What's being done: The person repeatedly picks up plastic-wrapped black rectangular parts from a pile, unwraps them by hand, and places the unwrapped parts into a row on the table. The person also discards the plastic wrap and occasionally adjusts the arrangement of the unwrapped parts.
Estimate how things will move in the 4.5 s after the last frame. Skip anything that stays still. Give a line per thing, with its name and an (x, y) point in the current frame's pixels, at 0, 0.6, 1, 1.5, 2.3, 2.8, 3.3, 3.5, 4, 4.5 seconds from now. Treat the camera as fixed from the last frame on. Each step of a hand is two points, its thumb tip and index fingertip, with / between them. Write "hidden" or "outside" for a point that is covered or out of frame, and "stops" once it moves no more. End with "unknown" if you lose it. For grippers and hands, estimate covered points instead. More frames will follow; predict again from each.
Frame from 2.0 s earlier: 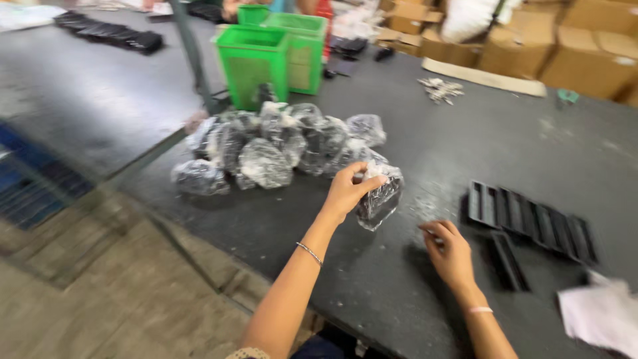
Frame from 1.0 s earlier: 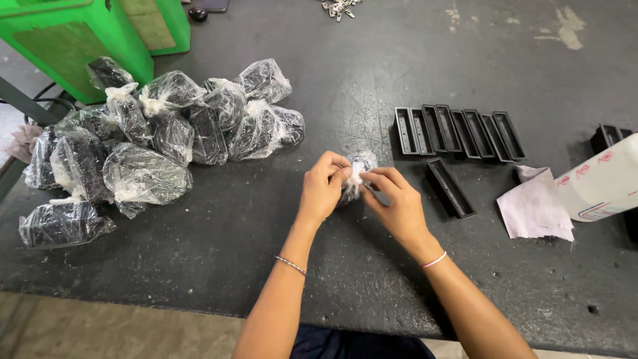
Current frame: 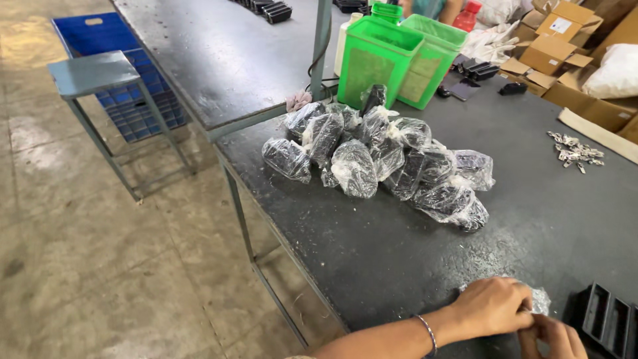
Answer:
clear plastic bag: (528, 298) (519, 292) (512, 298) (521, 305) (516, 303) (514, 298) (510, 318) (494, 314) (493, 307) (483, 293)
left hand: (527, 316)/(521, 309) (513, 311)/(511, 302) (515, 315)/(512, 310) (514, 303)/(509, 302) (517, 309)/(504, 302) (509, 274)/(506, 274) (513, 301)/(521, 299) (503, 301)/(512, 298) (482, 311)/(483, 294) (450, 256)/(451, 253)
right hand: (529, 319)/(536, 321) (520, 318)/(526, 309) (507, 332)/(518, 323) (506, 335)/(517, 323) (522, 328)/(529, 324) (499, 332)/(504, 329) (513, 336)/(531, 315) (482, 329)/(497, 314) (492, 324)/(498, 327) (492, 327)/(503, 334)

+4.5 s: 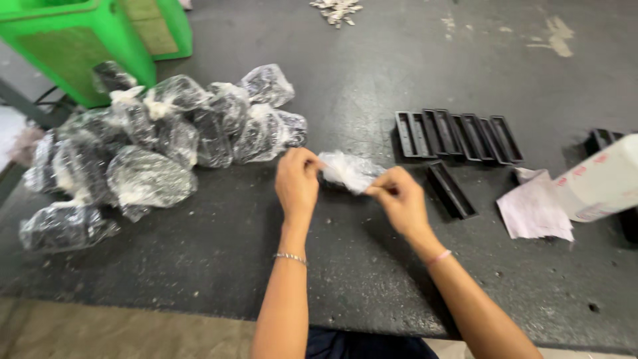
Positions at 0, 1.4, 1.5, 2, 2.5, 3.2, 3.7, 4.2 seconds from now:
clear plastic bag: (349, 172) (364, 185) (364, 183) (337, 182) (341, 185) (340, 186) (336, 186) (324, 193)
bunch of black rectangular parts: (342, 178) (356, 187) (356, 186) (329, 194) (332, 197) (334, 199) (322, 196) (306, 200)
left hand: (309, 163)/(307, 161) (350, 193)/(360, 176) (352, 195)/(360, 182) (307, 158)/(306, 159) (319, 160)/(315, 154) (308, 161)/(303, 159) (309, 154)/(307, 151) (288, 153)/(289, 148)
right hand: (371, 189)/(380, 188) (384, 185)/(379, 182) (375, 194)/(372, 178) (374, 195)/(379, 194) (377, 195)/(389, 188) (387, 194)/(388, 189) (391, 177)/(389, 169) (338, 220)/(354, 163)

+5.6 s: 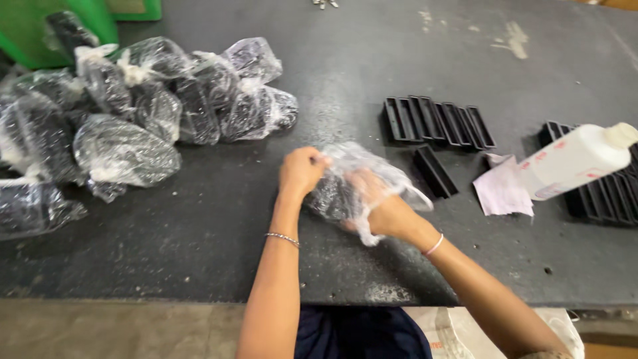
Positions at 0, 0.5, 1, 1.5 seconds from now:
clear plastic bag: (361, 187) (309, 165) (324, 215) (363, 227)
bunch of black rectangular parts: (340, 195) (397, 157) (376, 148) (391, 159)
left hand: (327, 158)/(317, 159) (251, 139)/(245, 136) (315, 142)/(325, 141) (383, 166)/(385, 140)
right hand: (345, 224)/(342, 176) (385, 182)/(412, 146) (365, 167)/(395, 139) (408, 153)/(408, 155)

